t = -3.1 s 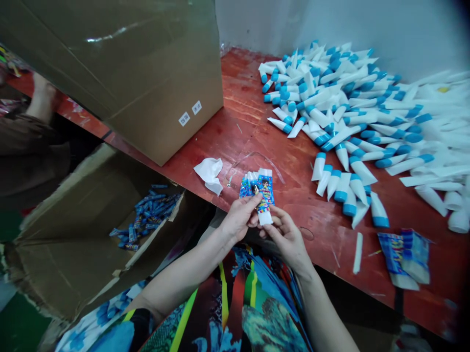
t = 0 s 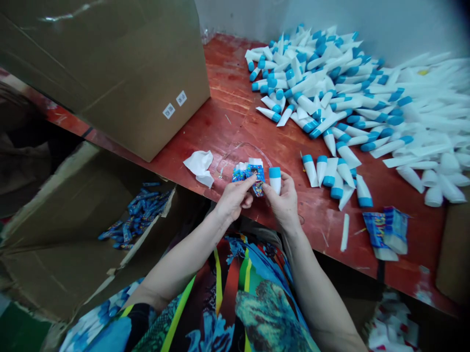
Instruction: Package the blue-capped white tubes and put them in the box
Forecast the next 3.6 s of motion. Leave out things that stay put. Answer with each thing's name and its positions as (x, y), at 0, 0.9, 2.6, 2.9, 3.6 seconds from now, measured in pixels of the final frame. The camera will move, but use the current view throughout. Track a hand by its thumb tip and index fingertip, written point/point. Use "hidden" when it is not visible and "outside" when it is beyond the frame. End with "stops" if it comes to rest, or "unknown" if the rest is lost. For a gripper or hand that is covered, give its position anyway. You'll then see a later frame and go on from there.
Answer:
blue-capped white tube: (275, 181) (267, 201) (252, 194) (135, 182) hidden
blue printed sleeve: (256, 178) (257, 181) (253, 188) (135, 182) hidden
blue-capped white tube: (311, 170) (311, 170) (311, 170) (311, 170) (299, 177)
left hand: (263, 176)/(255, 189) (257, 172)/(250, 186) (253, 181)/(245, 170) (155, 184)/(129, 171) (256, 184)/(261, 181)
right hand: (262, 184)/(273, 173) (262, 201)/(265, 184) (251, 211)/(251, 200) (304, 178)/(300, 172) (296, 175)/(300, 164)

